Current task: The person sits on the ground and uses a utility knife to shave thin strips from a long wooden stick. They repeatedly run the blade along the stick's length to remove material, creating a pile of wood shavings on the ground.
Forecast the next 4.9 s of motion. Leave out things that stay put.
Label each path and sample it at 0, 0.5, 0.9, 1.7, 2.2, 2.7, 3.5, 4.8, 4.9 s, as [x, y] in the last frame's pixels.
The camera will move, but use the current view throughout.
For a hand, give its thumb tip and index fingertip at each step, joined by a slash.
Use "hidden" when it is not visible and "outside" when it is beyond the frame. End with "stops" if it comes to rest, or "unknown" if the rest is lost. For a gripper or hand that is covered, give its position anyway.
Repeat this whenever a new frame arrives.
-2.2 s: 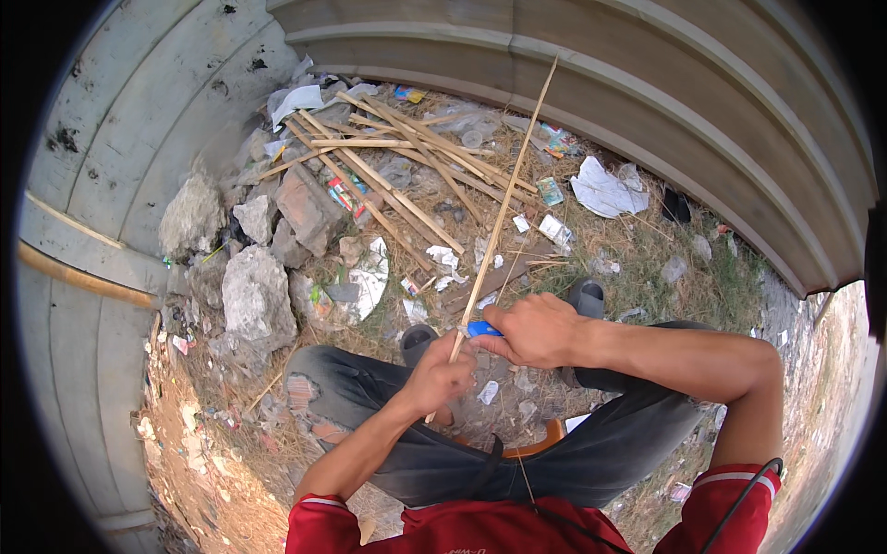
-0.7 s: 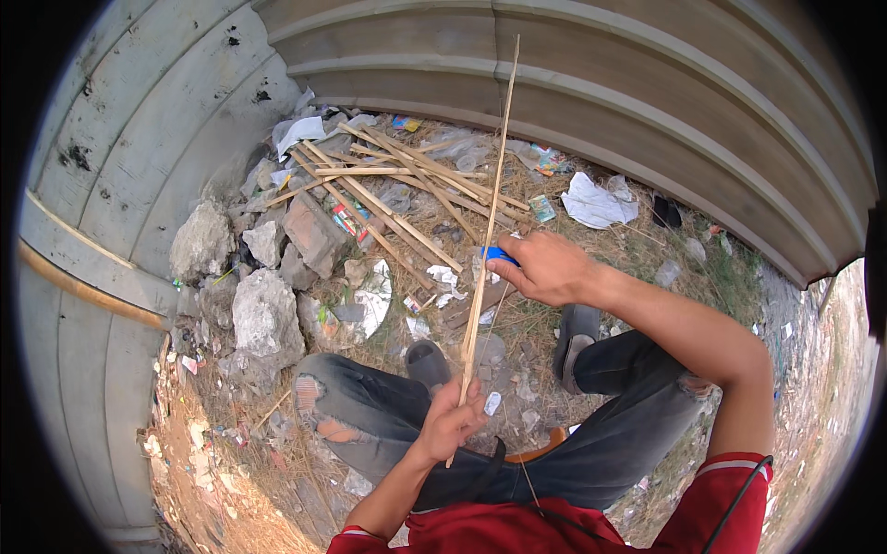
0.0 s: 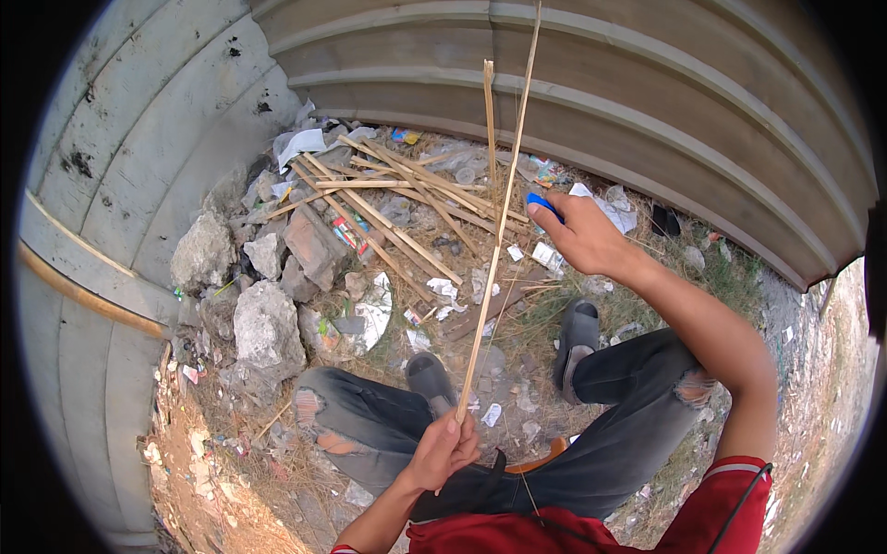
long wooden stick: [496, 249] [505, 243] [505, 254] [477, 179] [467, 190] [487, 209] [487, 247] [484, 240] [490, 249]
blue utility knife: [543, 206] [531, 226] [523, 250] [504, 209] [496, 218] [496, 262] [510, 237] [495, 259] [507, 241]
left hand: [457, 418]/[465, 437] [476, 371]/[499, 360] [511, 350]/[519, 335] [456, 304]/[482, 276] [446, 300]/[451, 267] [466, 319]/[462, 283] [470, 325]/[469, 291] [453, 328]/[468, 309] [458, 339]/[469, 317]
right hand: [529, 207]/[551, 225] [496, 247]/[506, 249] [501, 259]/[509, 252] [472, 214]/[470, 213] [484, 229]/[495, 220] [492, 273]/[511, 264] [507, 247]/[525, 235] [497, 268]/[512, 263] [505, 251]/[519, 244]

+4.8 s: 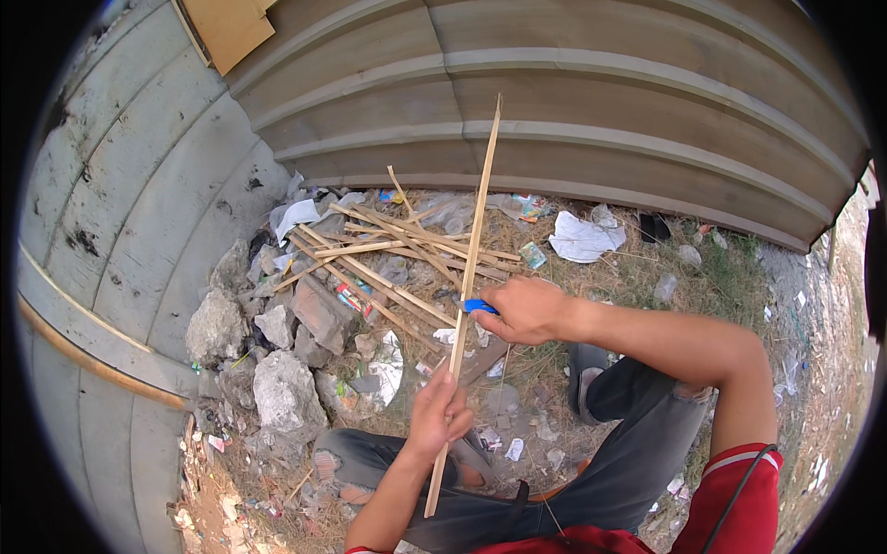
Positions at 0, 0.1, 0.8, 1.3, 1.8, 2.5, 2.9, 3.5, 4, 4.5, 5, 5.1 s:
long wooden stick: [466, 291] [473, 297] [526, 330] [460, 384] [475, 316] [510, 332] [532, 339] [462, 303] [445, 284] [474, 240] [460, 297] [472, 319]
blue utility knife: [480, 306] [488, 287] [583, 189] [658, 160] [527, 161] [572, 148] [627, 83] [570, 86] [460, 257] [490, 258] [475, 344] [476, 345]
thin wood strip: hidden hidden hidden hidden [465, 316] [400, 197] [618, 42] [520, 116] hidden hidden hidden hidden
left hand: [450, 375]/[463, 355] [457, 385]/[465, 363] [463, 488]/[480, 462] [412, 546]/[417, 553] [411, 484]/[436, 462] [410, 509]/[421, 502] [412, 535]/[416, 542] [400, 536]/[426, 522] [433, 399]/[471, 372] [473, 410]/[492, 414] [478, 409]/[493, 418] [484, 411]/[497, 418]
right hand: [481, 314]/[497, 306] [488, 296]/[502, 287] [581, 192]/[598, 198] [651, 162]/[661, 174] [531, 177]/[525, 151] [556, 171]/[561, 168] [612, 86]/[618, 90] [551, 109]/[568, 97] [422, 288]/[430, 283] [469, 277]/[500, 267] [476, 355]/[485, 341] [477, 356]/[490, 343]

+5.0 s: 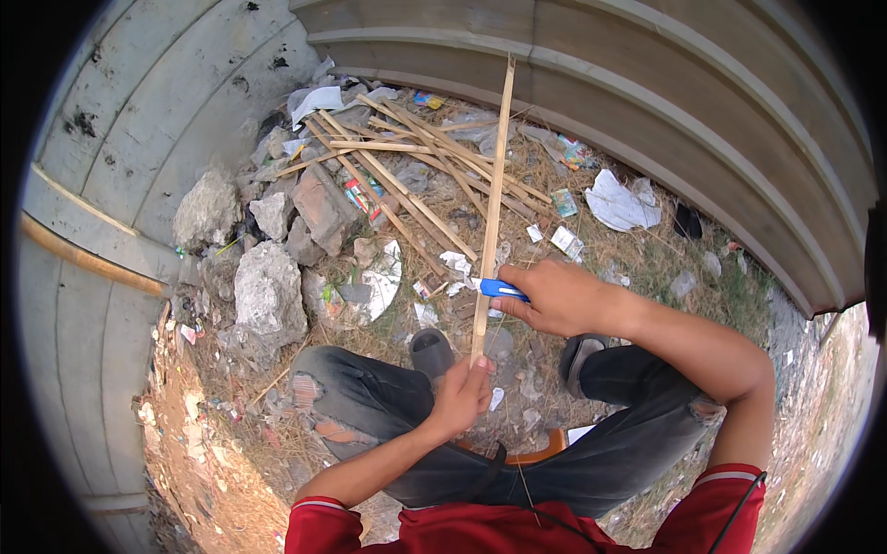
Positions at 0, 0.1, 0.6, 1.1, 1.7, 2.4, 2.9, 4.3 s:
long wooden stick: [492, 229] [498, 256] [499, 294] [504, 289] [534, 301] [501, 315] [486, 233] [566, 304]
blue utility knife: [503, 289] [503, 290] [516, 312] [507, 339] [583, 214] [643, 187] [519, 272] [655, 163]
left hand: [480, 359]/[493, 372] [486, 362]/[497, 373] [489, 360]/[498, 354] [491, 361]/[499, 355] [482, 427]/[499, 404] [414, 481]/[429, 461] [461, 362]/[479, 338] [436, 476]/[455, 469]
right hand: [503, 304]/[513, 288] [503, 304]/[517, 292] [508, 322]/[530, 323] [500, 348]/[519, 352] [573, 215]/[595, 235] [636, 190]/[655, 202] [505, 289]/[530, 289] [648, 162]/[665, 181]

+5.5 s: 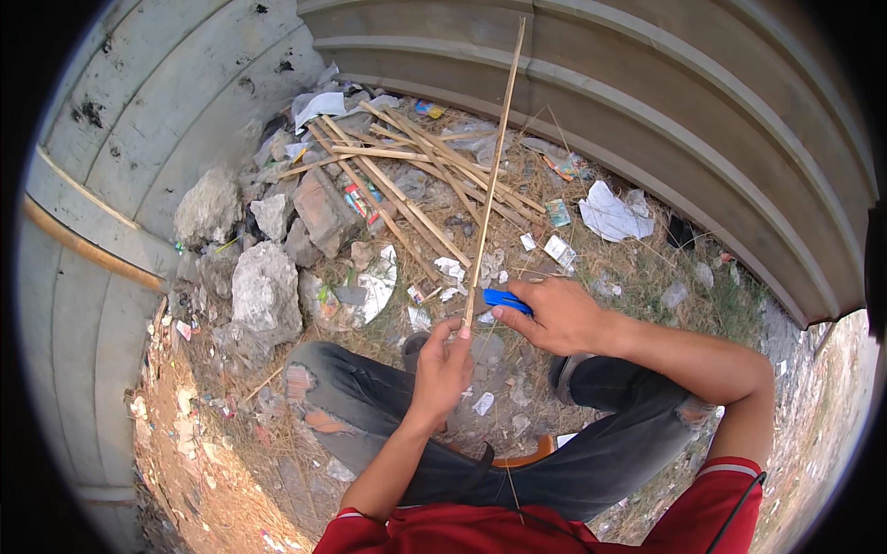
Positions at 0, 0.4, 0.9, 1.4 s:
long wooden stick: [486, 222] [494, 226] [522, 252] [522, 252]
blue utility knife: [506, 301] [500, 314] [555, 215] [552, 210]
left hand: [465, 332]/[471, 329] [474, 336]/[473, 315] [490, 381]/[498, 357] [473, 391]/[482, 367]
right hand: [499, 314]/[516, 305] [495, 328]/[511, 314] [545, 219]/[570, 240] [545, 215]/[567, 232]

